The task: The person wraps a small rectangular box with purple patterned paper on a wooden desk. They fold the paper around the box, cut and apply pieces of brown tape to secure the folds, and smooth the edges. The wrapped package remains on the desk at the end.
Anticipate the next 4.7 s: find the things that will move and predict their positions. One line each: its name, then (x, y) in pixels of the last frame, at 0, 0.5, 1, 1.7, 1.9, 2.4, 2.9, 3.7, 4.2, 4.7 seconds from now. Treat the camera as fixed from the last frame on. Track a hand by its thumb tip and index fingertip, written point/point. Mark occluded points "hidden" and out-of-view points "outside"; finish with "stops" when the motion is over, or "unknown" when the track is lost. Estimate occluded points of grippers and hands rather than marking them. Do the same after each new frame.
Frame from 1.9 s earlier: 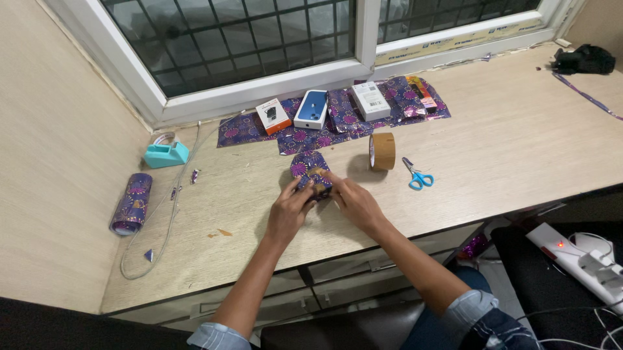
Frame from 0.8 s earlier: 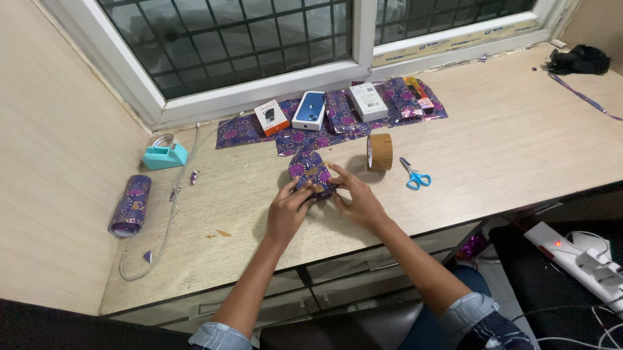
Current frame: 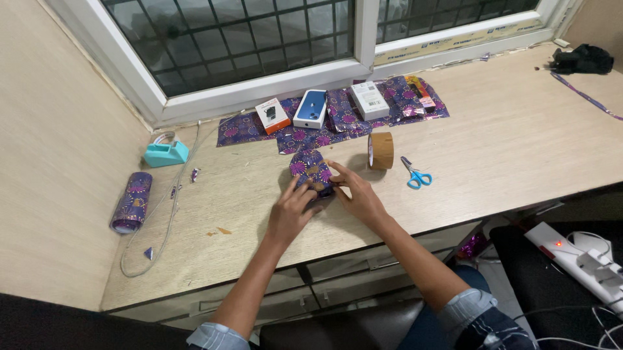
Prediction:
left hand: (320, 210)/(315, 196) (316, 201)/(309, 198) (316, 200)/(309, 195) (309, 201)/(321, 193) (307, 203)/(320, 193) (315, 201)/(309, 181) (315, 201)/(312, 186) stops
right hand: (334, 189)/(332, 160) (334, 190)/(329, 161) (333, 201)/(326, 165) (333, 195)/(326, 165) (334, 193)/(327, 164) (331, 193)/(329, 161) (330, 194)/(326, 165) (325, 200)/(323, 194) (324, 200)/(325, 194) (321, 198)/(322, 190)

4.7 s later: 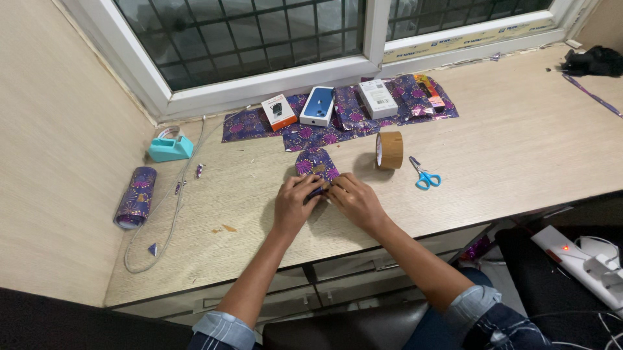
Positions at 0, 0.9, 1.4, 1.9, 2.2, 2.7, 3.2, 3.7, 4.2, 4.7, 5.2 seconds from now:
left hand: (321, 199)/(322, 181) (322, 197)/(319, 183) (324, 198)/(321, 182) (326, 199)/(321, 183) (322, 199)/(320, 182) (324, 196)/(320, 183) (324, 195)/(321, 182) (324, 195)/(320, 182) (329, 198)/(321, 179) (310, 181)/(299, 172) (313, 189)/(303, 165)
right hand: (328, 196)/(330, 188) (333, 198)/(329, 173) (336, 188)/(333, 187) (334, 181)/(332, 181) (336, 198)/(333, 177) (332, 194)/(332, 183) (333, 192)/(331, 180) (327, 183)/(328, 174) (354, 163)/(346, 156) (338, 178)/(339, 171) (336, 187)/(345, 154)

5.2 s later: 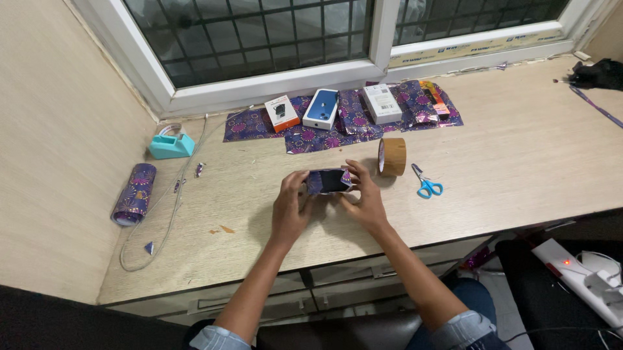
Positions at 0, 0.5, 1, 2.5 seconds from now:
left hand: (314, 195)/(305, 171) (321, 198)/(319, 180) (319, 197)/(318, 181) (321, 200)/(321, 186)
right hand: (338, 195)/(349, 161) (331, 198)/(340, 175) (334, 199)/(335, 181) (342, 190)/(338, 183)

